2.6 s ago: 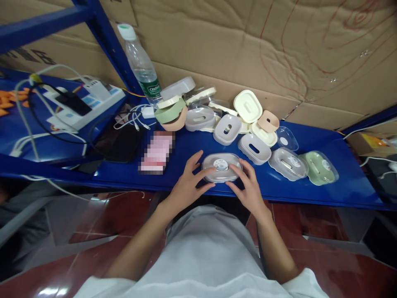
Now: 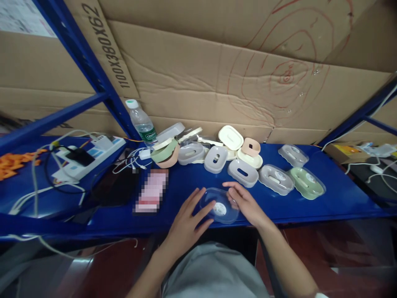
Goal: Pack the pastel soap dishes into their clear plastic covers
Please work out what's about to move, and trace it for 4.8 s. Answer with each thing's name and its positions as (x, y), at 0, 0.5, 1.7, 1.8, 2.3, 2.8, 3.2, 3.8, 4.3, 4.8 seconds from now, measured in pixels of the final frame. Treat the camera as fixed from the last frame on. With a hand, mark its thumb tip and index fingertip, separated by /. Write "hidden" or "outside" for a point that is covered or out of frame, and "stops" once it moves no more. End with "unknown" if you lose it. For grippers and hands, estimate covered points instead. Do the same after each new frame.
clear plastic cover: (220, 206) (226, 194) (221, 186) stops
grey slotted soap dish top: (216, 159) (216, 159) (193, 185) (193, 186) (195, 185) (194, 183) (192, 186) (192, 185) (191, 186) (198, 181)
cream soap dish base: (249, 159) (249, 159) (248, 158) (246, 158) (248, 156) (243, 155) (244, 157) (240, 159) (231, 162) (208, 206)
left hand: (207, 218)/(214, 204) (217, 194)/(220, 181) (189, 201)/(197, 191) (189, 202)/(197, 192) (188, 201)/(196, 191) (188, 202)/(195, 191) (192, 203)/(194, 193) (238, 213)/(238, 202) (187, 200)/(190, 191) (188, 202)/(194, 191)
right hand: (231, 188)/(224, 187) (231, 213)/(225, 198) (246, 162)/(243, 156) (246, 159)/(243, 156) (253, 160)/(255, 161) (250, 161)/(250, 158) (251, 158)/(251, 157) (245, 159)/(246, 159) (236, 164)/(236, 161) (220, 199)/(213, 190)

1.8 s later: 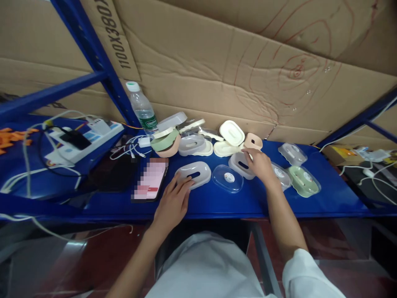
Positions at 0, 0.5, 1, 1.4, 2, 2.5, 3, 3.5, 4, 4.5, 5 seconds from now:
clear plastic cover: (228, 178) (228, 178) (228, 178) (228, 178) (228, 178) (228, 178) (228, 178) (228, 178) (228, 178) (211, 179) (204, 186)
grey slotted soap dish top: (193, 175) (196, 175) (194, 173) (192, 176) (192, 175) (191, 175) (199, 171) (211, 189) (210, 189) (207, 189) (206, 191)
cream soap dish base: (247, 152) (249, 150) (244, 149) (244, 151) (240, 153) (232, 155) (207, 195) (212, 201) hidden hidden hidden
left hand: (189, 191)/(197, 181) (188, 190)/(196, 181) (188, 191)/(196, 181) (193, 192)/(195, 183) (237, 204)/(237, 194) (188, 189)/(191, 180) (189, 190)/(195, 180) (201, 202)/(208, 196) (200, 205)/(205, 200) (200, 203)/(196, 181) (200, 204)/(197, 181)
right hand: (248, 153)/(245, 150) (254, 155)/(256, 156) (251, 156)/(251, 152) (252, 153)/(252, 152) (246, 153)/(247, 153) (238, 157)/(237, 154) (220, 190)/(214, 181) (223, 209)/(218, 193) (229, 197)/(223, 183) (227, 196)/(223, 180) (220, 206)/(213, 191)

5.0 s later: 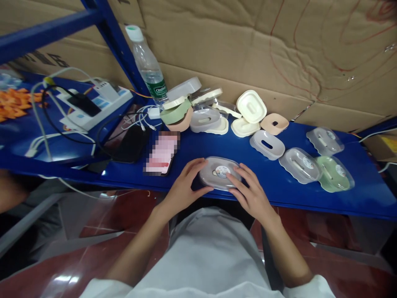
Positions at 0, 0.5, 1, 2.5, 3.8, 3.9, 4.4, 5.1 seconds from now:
clear plastic cover: (221, 172) (235, 171) hidden (355, 166) stops
grey slotted soap dish top: (220, 175) (233, 174) hidden (354, 168) stops
grey slotted soap dish top: (267, 144) (267, 144) (267, 144) (226, 169) (213, 151) (218, 157) (220, 157) (228, 170)
cream soap dish base: (251, 106) (251, 106) (251, 106) (251, 106) (222, 181) (216, 196) (225, 180) (228, 182)
peach slotted soap dish top: (274, 123) (274, 123) (274, 123) (250, 142) (282, 140) stops
left hand: (211, 185)/(209, 162) (212, 191)/(211, 162) (212, 184)/(217, 175) (215, 180)/(216, 155) (206, 162)/(204, 158) (213, 169)/(211, 164) (212, 172)/(213, 166) (220, 183)/(221, 177)
right hand: (232, 191)/(227, 175) (240, 190)/(242, 174) unknown

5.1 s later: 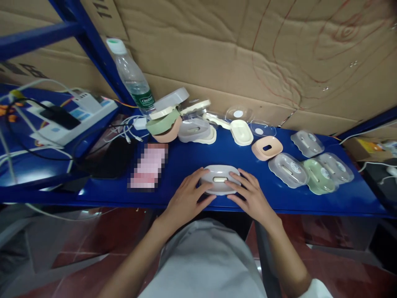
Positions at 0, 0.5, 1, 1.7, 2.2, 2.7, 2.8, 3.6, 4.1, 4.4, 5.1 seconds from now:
grey slotted soap dish top: (220, 179) (218, 177) (218, 177) (217, 185) (217, 184) (220, 178) (222, 177) (289, 138) stops
clear plastic cover: (238, 114) (238, 114) (242, 121) (218, 181) (218, 182) (220, 175) (222, 174) (290, 136) stops
peach slotted soap dish top: (267, 148) (267, 148) (267, 148) (267, 148) (267, 148) (267, 148) (267, 148) (267, 148) (270, 147) (245, 147) (228, 156)
cream soap dish base: (242, 132) (242, 132) (242, 132) (242, 132) (242, 132) (242, 132) (242, 132) (242, 132) (205, 167) (210, 174) (216, 181)
left hand: (211, 193)/(213, 187) (209, 190)/(210, 186) (208, 189)/(206, 170) (210, 195)/(206, 164) (210, 195)/(211, 168) (209, 193)/(208, 167) (209, 192)/(208, 166) (208, 190)/(212, 180) (210, 190)/(216, 179) (205, 191)/(217, 187) (207, 191)/(211, 183)
right hand: (230, 196)/(225, 182) (254, 116)/(254, 105) (250, 124)/(246, 123) (224, 199)/(214, 187) (223, 200)/(212, 190) (223, 194)/(220, 176) (226, 192)/(224, 173) (284, 140)/(287, 133) (245, 166)/(242, 153) (258, 166)/(246, 157) (238, 170)/(236, 160)

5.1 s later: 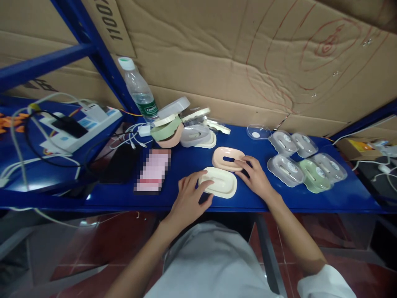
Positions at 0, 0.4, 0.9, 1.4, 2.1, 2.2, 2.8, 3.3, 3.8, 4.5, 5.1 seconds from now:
peach slotted soap dish top: (228, 159) (221, 167) (219, 178) (221, 177) (219, 174) (218, 174) (215, 172) (246, 149) (267, 140) stops
cream soap dish base: (218, 182) (218, 187) (219, 192) hidden hidden hidden hidden hidden hidden hidden hidden
clear plastic cover: (259, 132) (259, 132) (259, 132) (256, 139) (223, 166) (219, 171) (216, 170) (246, 147) (268, 138) stops
grey soap dish with cream base: (197, 136) (197, 136) (197, 136) (197, 136) (197, 136) (197, 136) (197, 136) (197, 136) (199, 137) (214, 159) (212, 161)
left hand: (210, 193)/(213, 185) (211, 193)/(211, 176) (211, 195)/(218, 190) (212, 194)/(219, 187) (209, 189)/(211, 170) (208, 188)/(211, 170) (206, 186)/(204, 166) (206, 186)/(207, 169) (197, 152)/(197, 136) (209, 168)/(215, 164) (207, 175)/(210, 169)
right hand: (238, 172)/(236, 163) (236, 185)/(229, 173) (230, 194)/(224, 184) (245, 142)/(246, 138) (232, 169)/(233, 157) (229, 175)/(231, 164) (215, 185)/(213, 161) (247, 157)/(247, 139) (221, 157)/(215, 148) (223, 151)/(222, 140) (215, 176)/(211, 167)

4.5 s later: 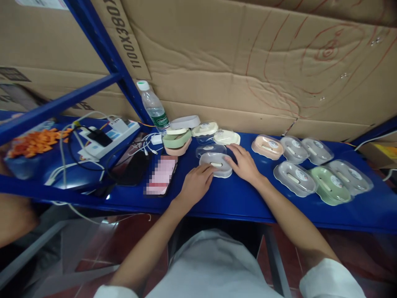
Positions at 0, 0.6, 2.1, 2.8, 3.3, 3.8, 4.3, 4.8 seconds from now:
grey soap dish with cream base: (216, 165) (213, 167) (215, 167) (252, 150) stops
clear plastic cover: (210, 151) (210, 151) (215, 163) (252, 147) stops
clear plastic cover: (205, 137) (205, 137) (205, 137) (211, 152) (216, 163) (217, 164) (222, 155) (222, 155)
cream soap dish base: (205, 129) (205, 129) (205, 129) (210, 134) (207, 134) (212, 138) (213, 166) (211, 172)
green slotted soap dish top: (177, 140) (177, 140) (177, 140) (177, 140) (177, 140) (177, 140) (177, 140) (188, 144)
left hand: (212, 173)/(218, 170) (210, 180)/(213, 174) (211, 174)/(217, 166) (214, 144)/(214, 131) (207, 153)/(215, 145) (214, 149)/(214, 146) (204, 166)/(210, 160) (187, 148)/(187, 143)
right hand: (226, 157)/(225, 147) (218, 182)/(214, 173) (222, 176)/(217, 156) (249, 160)/(237, 148) (228, 167)/(220, 154) (220, 173)/(222, 162) (216, 181)/(213, 174) (218, 183)/(211, 185)

